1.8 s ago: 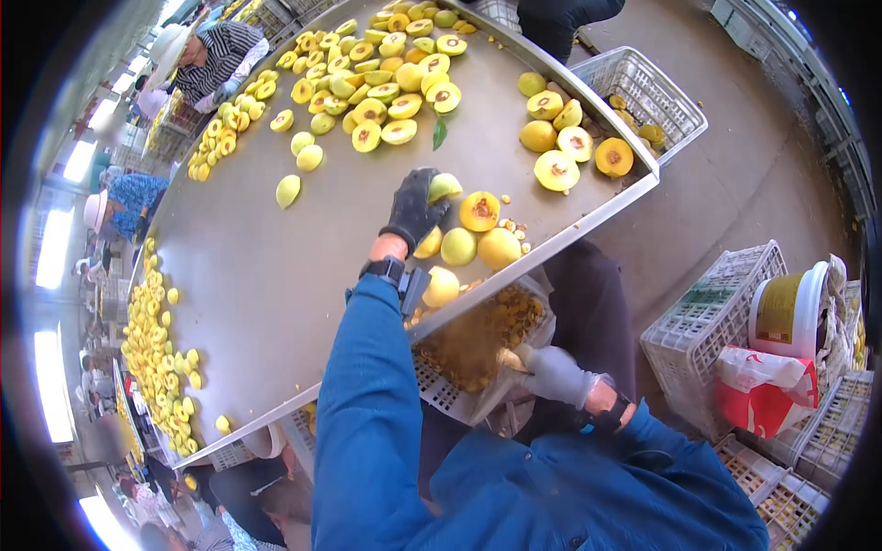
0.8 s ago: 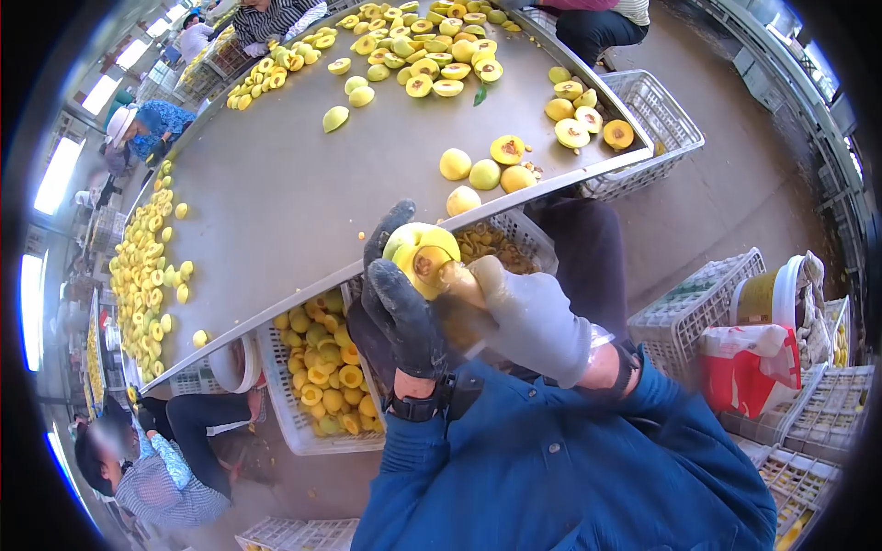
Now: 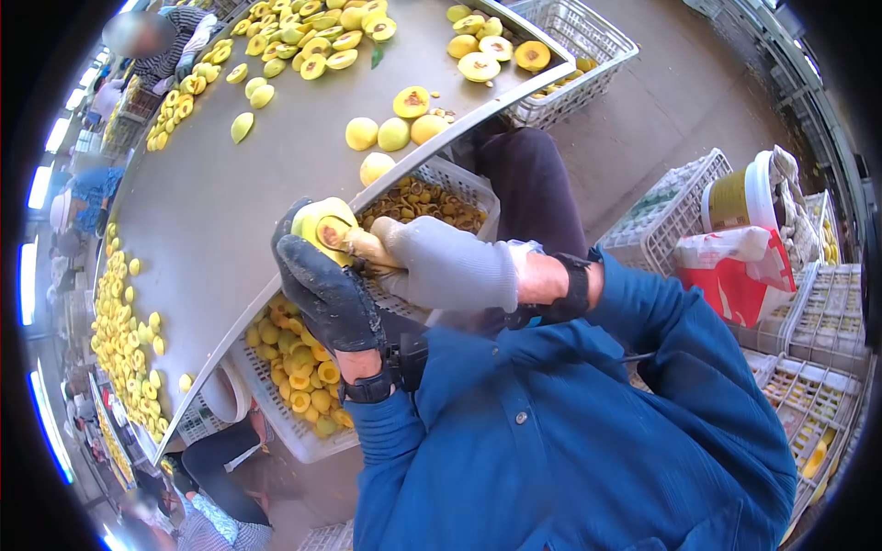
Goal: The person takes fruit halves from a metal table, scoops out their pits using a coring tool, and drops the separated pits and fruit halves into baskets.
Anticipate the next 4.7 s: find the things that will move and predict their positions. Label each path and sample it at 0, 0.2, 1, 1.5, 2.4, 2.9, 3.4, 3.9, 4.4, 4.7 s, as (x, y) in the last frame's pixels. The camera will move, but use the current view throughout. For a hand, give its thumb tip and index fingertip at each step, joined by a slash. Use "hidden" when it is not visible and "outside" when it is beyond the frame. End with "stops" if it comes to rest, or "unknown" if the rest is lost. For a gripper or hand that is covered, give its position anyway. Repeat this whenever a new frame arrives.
wooden-handled coring tool: (365, 245) (374, 248) (382, 277) (379, 280) (442, 257) (449, 246) (393, 207) (376, 230) (378, 224) (381, 221)
yellow-green peach half: (325, 229) (335, 227) (346, 241) (346, 249) hidden hidden hidden hidden hidden hidden
pale yellow peach half: (376, 169) (376, 169) (376, 169) (376, 169) (376, 169) (365, 154) (336, 192) (339, 216) (342, 207) (336, 206)
left hand: (285, 238)/(307, 205) (295, 235)/(316, 204) (272, 262)/(331, 195) (297, 261)/(341, 215) (258, 334)/(249, 330) (378, 160)/(354, 137) (303, 185)/(334, 163) (291, 222)/(328, 187) (291, 205)/(324, 176) (301, 211)/(320, 175)
right hand: (379, 274)/(390, 248) (384, 277)/(391, 260) (395, 316)/(403, 328) (393, 294)/(403, 279) (445, 270)/(451, 255) (454, 261)/(462, 248) (397, 231)/(412, 210) (391, 254)/(400, 234) (389, 252)/(391, 232) (385, 253)/(392, 238)

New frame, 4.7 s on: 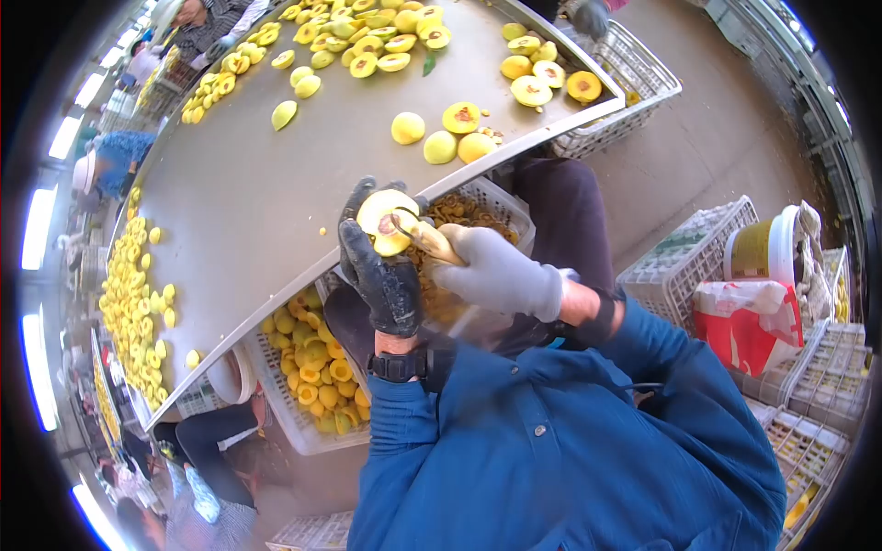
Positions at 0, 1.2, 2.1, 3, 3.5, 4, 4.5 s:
wooden-handled coring tool: (429, 240) (435, 255) (439, 270) (426, 282) (415, 270) (395, 248) (385, 298)
pale yellow peach half: (387, 220) (400, 247) (421, 244) (404, 254) (368, 276) (372, 273) (368, 328)
left hand: (354, 222)/(373, 186) (371, 214)/(402, 219) (377, 218)/(414, 203) (346, 226)/(399, 215) (334, 270)/(361, 251) (346, 278)/(362, 249) (345, 339)/(353, 300)
right hand: (429, 272)/(437, 257) (460, 281)/(460, 258) (450, 296)/(451, 287) (439, 311)/(446, 316) (424, 282)/(427, 269) (394, 260)/(409, 282) (391, 308)/(416, 323)

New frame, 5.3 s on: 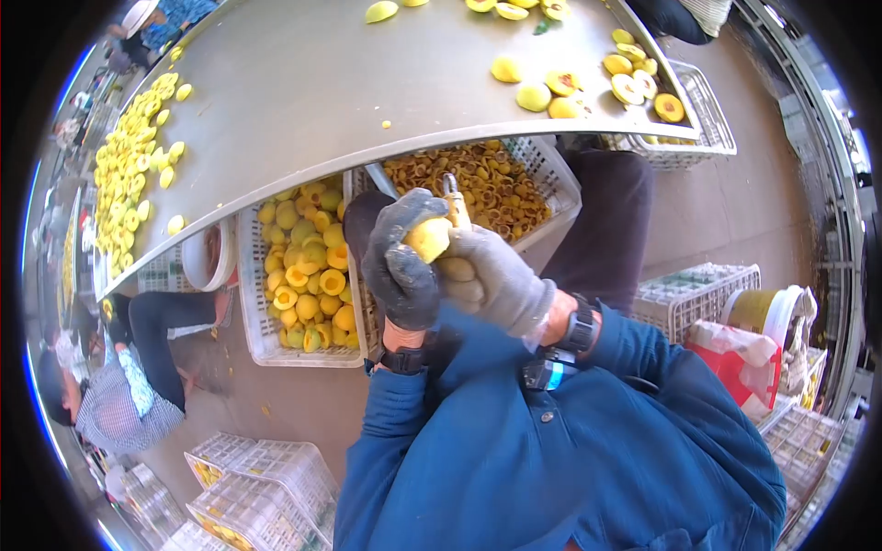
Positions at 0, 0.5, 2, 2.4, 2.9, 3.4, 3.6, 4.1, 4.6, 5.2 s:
wooden-handled coring tool: (458, 209) (535, 192) (517, 165) (527, 171) (542, 187) (538, 215) (534, 221) (532, 212) (562, 161) (555, 173)
pale yellow peach half: (429, 240) (309, 262) hidden hidden hidden hidden hidden hidden hidden hidden
yellow peach half: (507, 67) (507, 67) (500, 133) (510, 128) (526, 141) (311, 242) (294, 278) hidden hidden hidden
greenish peach half: (533, 96) (533, 96) (533, 96) (533, 96) (533, 96) (533, 96) (533, 96) (536, 100) (511, 118) (528, 141)
left hand: (392, 248)/(418, 201) (294, 248)/(287, 232) (524, 165)/(491, 130) (487, 91)/(505, 98) (477, 90)/(543, 116) (301, 273)/(292, 255) (281, 264)/(268, 265) (551, 113)/(547, 82) (549, 112)/(538, 87) (540, 117)/(540, 111)
right hand: (441, 237)/(451, 252) (528, 204)/(538, 198) (519, 197)/(538, 179) (524, 197)/(523, 198) (546, 222)/(542, 248) (538, 219)/(549, 224) (532, 220)/(544, 233) (534, 216)/(535, 220) (562, 183)/(571, 175) (551, 196)/(565, 190)

